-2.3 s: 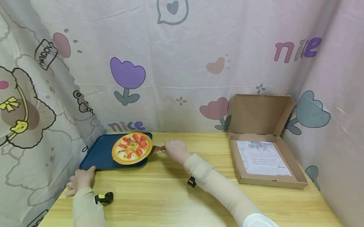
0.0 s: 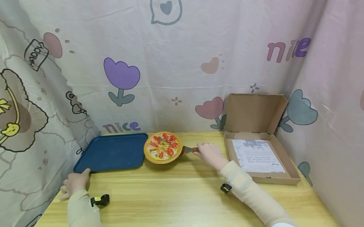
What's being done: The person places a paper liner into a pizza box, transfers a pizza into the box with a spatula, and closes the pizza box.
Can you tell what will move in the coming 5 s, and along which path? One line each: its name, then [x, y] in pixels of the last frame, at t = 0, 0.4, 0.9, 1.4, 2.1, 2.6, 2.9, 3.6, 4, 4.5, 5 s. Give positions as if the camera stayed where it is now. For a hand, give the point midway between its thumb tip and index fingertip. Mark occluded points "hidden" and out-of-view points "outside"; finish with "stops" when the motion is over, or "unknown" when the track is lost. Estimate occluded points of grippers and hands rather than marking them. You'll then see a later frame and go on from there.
round toy pizza: [163, 148] [170, 147] [179, 145] [189, 145] [205, 144] [216, 140] [222, 138] [237, 135] [243, 134] [250, 134] [254, 134]
metal spatula with wooden handle: [186, 150] [192, 150] [201, 150] [212, 149] [229, 149] [240, 146] [246, 144] [263, 140] [268, 140] [275, 141] [279, 142]
left hand: [73, 174] [74, 173] [86, 157] [105, 147] [133, 142] [149, 140] [156, 139] [177, 139] [189, 140] [203, 145] [220, 153]
right hand: [194, 153] [201, 154] [211, 154] [223, 153] [242, 154] [256, 151] [261, 149] [278, 147] [284, 147] [292, 147] [297, 148]

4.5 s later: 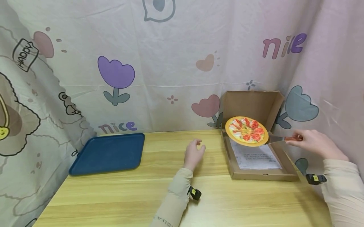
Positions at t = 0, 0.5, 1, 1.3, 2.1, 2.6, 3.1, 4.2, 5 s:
round toy pizza: [247, 131] [251, 132] [252, 134] [251, 135] [246, 140] [243, 143] [240, 145] [238, 150] [237, 149]
metal spatula with wooden handle: [272, 138] [276, 139] [276, 141] [276, 142] [271, 146] [267, 148] [265, 150] [261, 152] [261, 148]
cardboard pizza box: [255, 136] [255, 136] [255, 136] [255, 135] [248, 136] [242, 136] [239, 136] stops
left hand: [200, 144] [217, 151] [226, 155] [226, 156] [217, 156] [210, 156] [208, 157] stops
right hand: [289, 144] [293, 144] [294, 146] [294, 147] [287, 151] [283, 152] [280, 154] [276, 155] [272, 150]

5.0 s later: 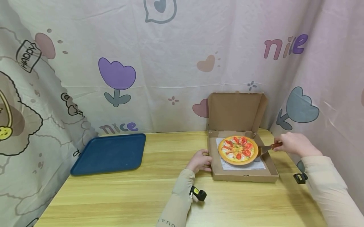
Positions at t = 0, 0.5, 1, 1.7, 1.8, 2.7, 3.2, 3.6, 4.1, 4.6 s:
metal spatula with wooden handle: [262, 149] [263, 149] [265, 150] [269, 151] [270, 151] [276, 151] [278, 149] [280, 149] [283, 149] [282, 143]
right hand: [274, 151] [275, 150] [280, 150] [286, 153] [287, 153] [294, 152] [297, 151] [300, 151] [303, 150] [308, 147]

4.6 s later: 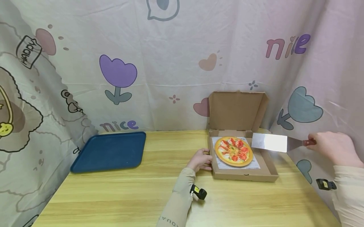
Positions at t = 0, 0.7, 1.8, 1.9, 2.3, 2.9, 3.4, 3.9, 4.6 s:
metal spatula with wooden handle: [283, 143] [280, 141] [262, 145] [261, 145] [252, 143] [241, 142] [232, 140] [223, 139] [207, 141]
left hand: [208, 157] [209, 157] [209, 157] [209, 157] [199, 156] [176, 155] [153, 152] [128, 148] [100, 158]
right hand: [309, 148] [306, 147] [286, 153] [284, 152] [275, 151] [263, 149] [254, 146] [243, 144] [226, 144]

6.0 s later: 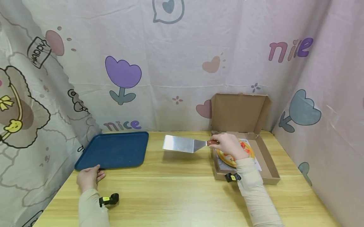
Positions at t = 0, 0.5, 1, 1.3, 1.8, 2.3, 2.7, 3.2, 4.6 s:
metal spatula with wooden handle: [190, 144] [186, 146] [182, 145] [176, 144] [166, 148] [155, 149] [150, 148] [145, 151] [137, 151]
right hand: [207, 145] [204, 146] [198, 146] [192, 146] [181, 149] [171, 151] [165, 150] [159, 151] [150, 151]

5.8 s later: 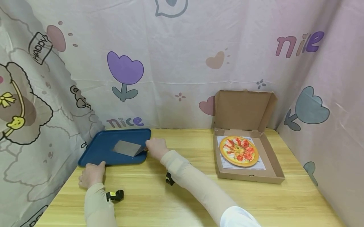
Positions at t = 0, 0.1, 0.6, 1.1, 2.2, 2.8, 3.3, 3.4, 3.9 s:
left hand: [93, 166] [92, 166] [92, 166] [92, 166] [91, 166] [92, 167] [95, 158] [97, 155] [116, 139]
right hand: [144, 149] [143, 149] [139, 149] [139, 150] [146, 148] [158, 147] [168, 144] [171, 143] [186, 138]

